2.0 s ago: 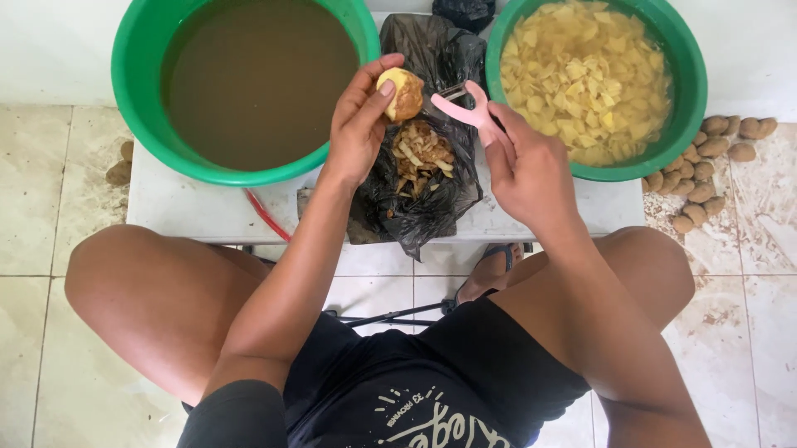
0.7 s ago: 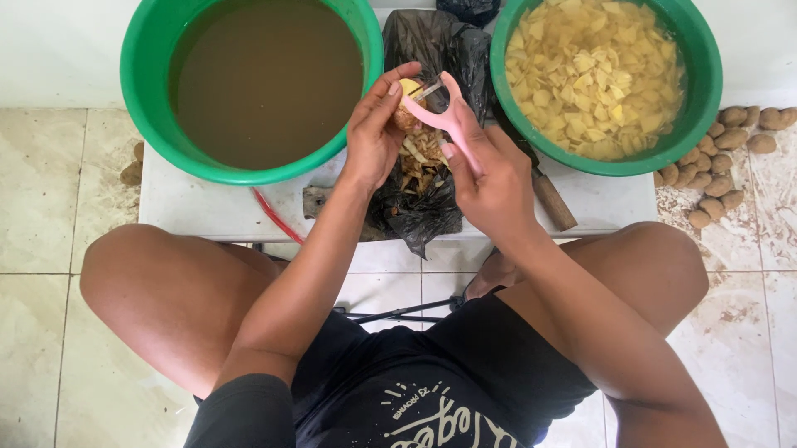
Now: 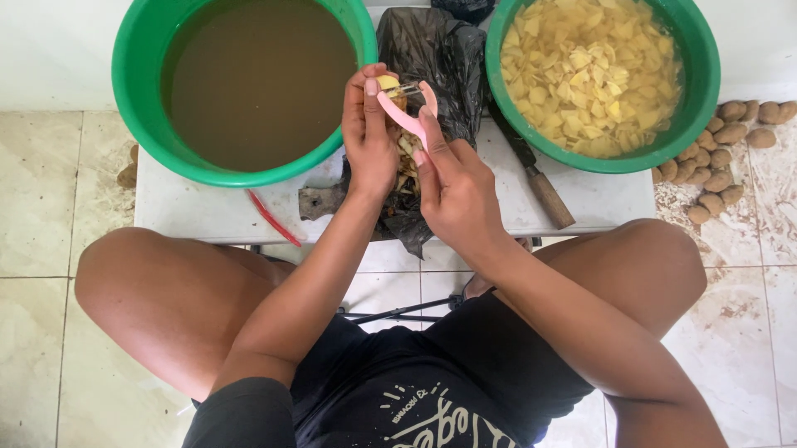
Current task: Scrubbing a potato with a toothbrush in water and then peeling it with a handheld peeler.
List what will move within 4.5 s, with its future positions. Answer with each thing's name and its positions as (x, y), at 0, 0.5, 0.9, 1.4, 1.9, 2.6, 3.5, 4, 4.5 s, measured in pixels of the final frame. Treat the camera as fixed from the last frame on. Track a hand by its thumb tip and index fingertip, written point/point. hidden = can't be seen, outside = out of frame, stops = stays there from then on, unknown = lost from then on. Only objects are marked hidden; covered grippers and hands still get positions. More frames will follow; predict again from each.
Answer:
small potato: (391, 96) (394, 89) (404, 107) (394, 105) (386, 94) (384, 104) (388, 111) (382, 103) (396, 111)
left hand: (369, 86)/(385, 75) (376, 83)/(389, 56) (377, 83)/(414, 83) (370, 86)/(400, 95) (364, 72)/(393, 74) (355, 89)/(386, 95) (369, 90)/(379, 105) (347, 80)/(381, 105) (373, 83)/(399, 87)
right hand: (424, 158)/(427, 114) (430, 151)/(434, 109) (435, 144)/(433, 106) (433, 161)/(427, 117) (431, 156)/(427, 118) (422, 161)/(417, 120) (421, 163)/(412, 125) (423, 162)/(415, 124) (433, 150)/(428, 113)

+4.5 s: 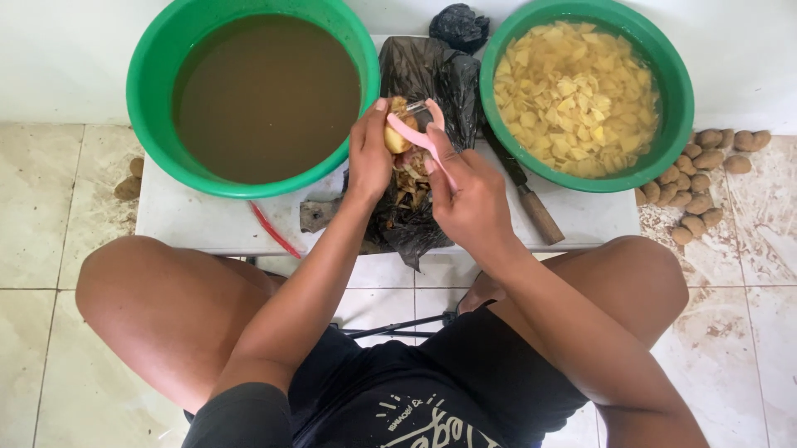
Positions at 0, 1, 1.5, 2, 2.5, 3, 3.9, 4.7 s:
small potato: (398, 128) (380, 124) (378, 122) (376, 121) (391, 126) (387, 119) (399, 130) (387, 120)
pink Y-shaped peeler: (428, 139) (408, 152) (407, 153) (407, 155) (420, 148) (418, 152) (424, 146) (423, 167)
left hand: (377, 101)/(401, 106) (349, 109)/(381, 112) (353, 108)/(382, 111) (348, 104)/(377, 111) (378, 96)/(397, 126) (364, 98)/(384, 127) (384, 98)/(386, 132) (362, 93)/(386, 115)
right hand: (433, 164)/(430, 129) (412, 177)/(407, 141) (409, 179)/(406, 142) (411, 181)/(406, 145) (428, 172)/(422, 137) (422, 179)/(419, 140) (430, 173)/(428, 136) (431, 192)/(423, 156)

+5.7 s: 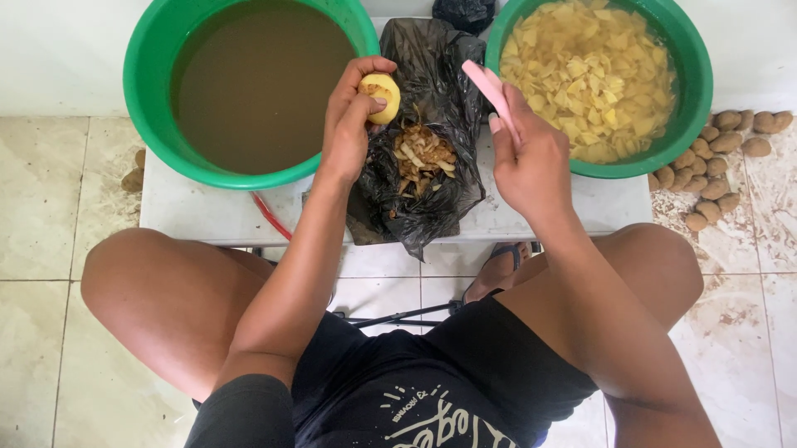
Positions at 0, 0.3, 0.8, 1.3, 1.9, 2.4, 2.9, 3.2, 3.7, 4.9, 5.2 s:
small potato: (380, 97) (382, 89) (401, 94) (393, 88) (392, 82) (386, 91) (391, 99) (391, 97) (382, 92) (372, 102) (368, 102)
pink Y-shaped peeler: (496, 98) (448, 89) (438, 92) (440, 89) (465, 82) (450, 96) (420, 115) (415, 116) (411, 123) (399, 133) (397, 136)
left hand: (379, 106)/(392, 73) (394, 104)/(387, 64) (419, 120)/(407, 65) (408, 109)/(402, 62) (402, 106)/(392, 50) (397, 102)/(394, 57) (369, 77)/(398, 75) (359, 76)/(395, 72) (350, 77)/(383, 73) (343, 77)/(382, 90) (343, 75)/(377, 88)
right hand: (496, 121)/(503, 79) (433, 119)/(458, 122) (426, 125)/(448, 117) (435, 125)/(453, 116) (451, 101)/(472, 131) (449, 123)/(462, 98) (425, 143)/(427, 116) (420, 149)/(421, 121) (413, 157)/(415, 126) (403, 168)/(405, 134) (401, 172)/(402, 139)

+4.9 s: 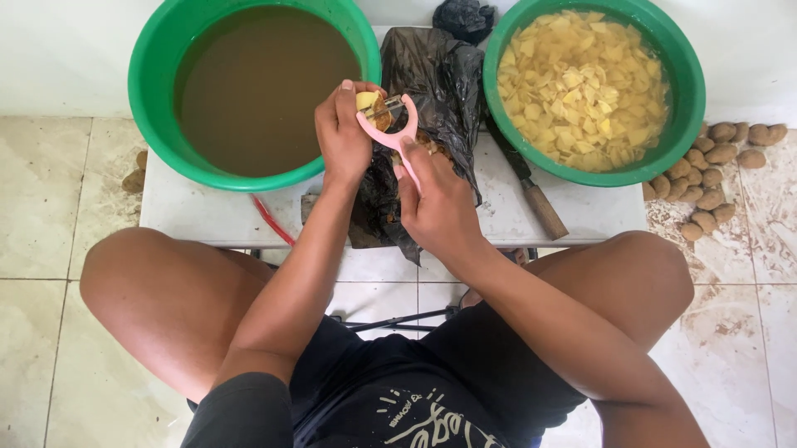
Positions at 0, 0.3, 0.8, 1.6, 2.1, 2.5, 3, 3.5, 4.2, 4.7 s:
small potato: (372, 109) (368, 109) (362, 104) (374, 106) (363, 96) (373, 98) (369, 94) (375, 87) (386, 85) (386, 108)
pink Y-shaped peeler: (398, 139) (396, 142) (396, 144) (406, 132) (399, 144) (410, 129) (407, 142) (449, 148) (460, 120) (423, 124)
left hand: (345, 84)/(382, 98) (344, 83)/(378, 96) (332, 86)/(368, 91) (347, 82)/(371, 95) (329, 82)/(361, 85) (354, 76)/(364, 83) (339, 74)/(375, 80) (380, 84)/(373, 58) (394, 102)/(392, 57) (375, 88)/(402, 87)
right hand: (402, 174)/(405, 141) (400, 178)/(401, 145) (400, 176)/(401, 149) (410, 162)/(411, 138) (403, 173)/(403, 148) (415, 160)/(419, 140) (413, 171)/(413, 149) (461, 171)/(460, 143) (466, 146)/(468, 119) (427, 153)/(431, 117)

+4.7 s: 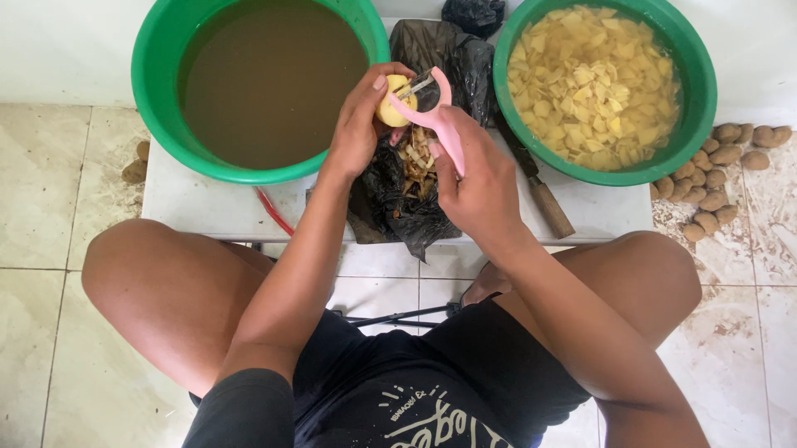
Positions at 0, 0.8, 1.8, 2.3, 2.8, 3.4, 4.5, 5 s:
small potato: (396, 101) (376, 82) (396, 119) (401, 123) (410, 131) (409, 133) (389, 87) (414, 86)
pink Y-shaped peeler: (435, 118) (438, 135) (460, 133) (472, 134) (465, 134) (488, 127) (464, 112) (471, 104)
left hand: (386, 80)/(413, 80) (355, 55)/(384, 59) (426, 117)/(424, 103) (425, 123)/(419, 123) (431, 133)/(426, 129) (429, 137)/(419, 138) (373, 78)/(397, 59) (431, 109)/(416, 49)
right hand: (438, 147)/(443, 111) (446, 164)/(443, 130) (484, 160)/(462, 114) (485, 161)/(471, 118) (481, 163)/(467, 119) (496, 156)/(492, 110) (473, 141)/(470, 96) (471, 134)/(474, 92)

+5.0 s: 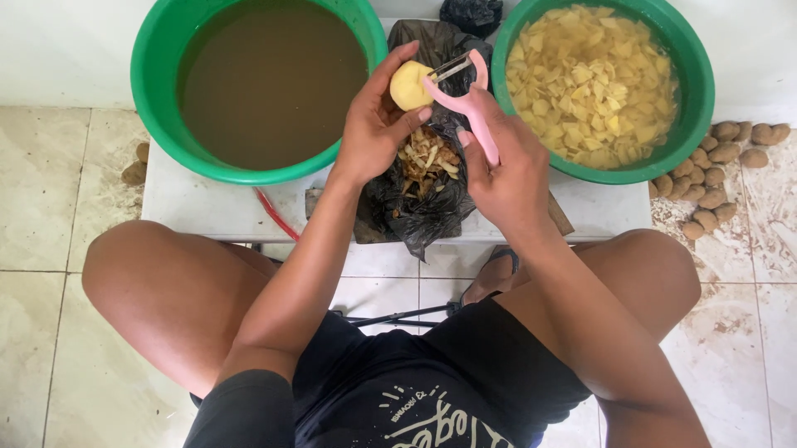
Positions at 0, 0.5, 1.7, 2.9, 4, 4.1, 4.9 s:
small potato: (412, 86) (416, 100) (414, 101) (395, 90) (412, 106) (413, 107) (413, 112)
pink Y-shaped peeler: (468, 103) (448, 115) (441, 124) (445, 129) (481, 127) stops
left hand: (429, 109)/(414, 50) (435, 121)/(427, 73) (431, 123)/(421, 81) (404, 98)/(401, 70) (420, 135)/(424, 76) (441, 138)/(426, 74) (418, 136)/(424, 79)
right hand: (469, 134)/(472, 92) (452, 144)/(456, 103) (440, 159)/(448, 113) (460, 159)/(450, 118) (490, 151)/(483, 117) stops

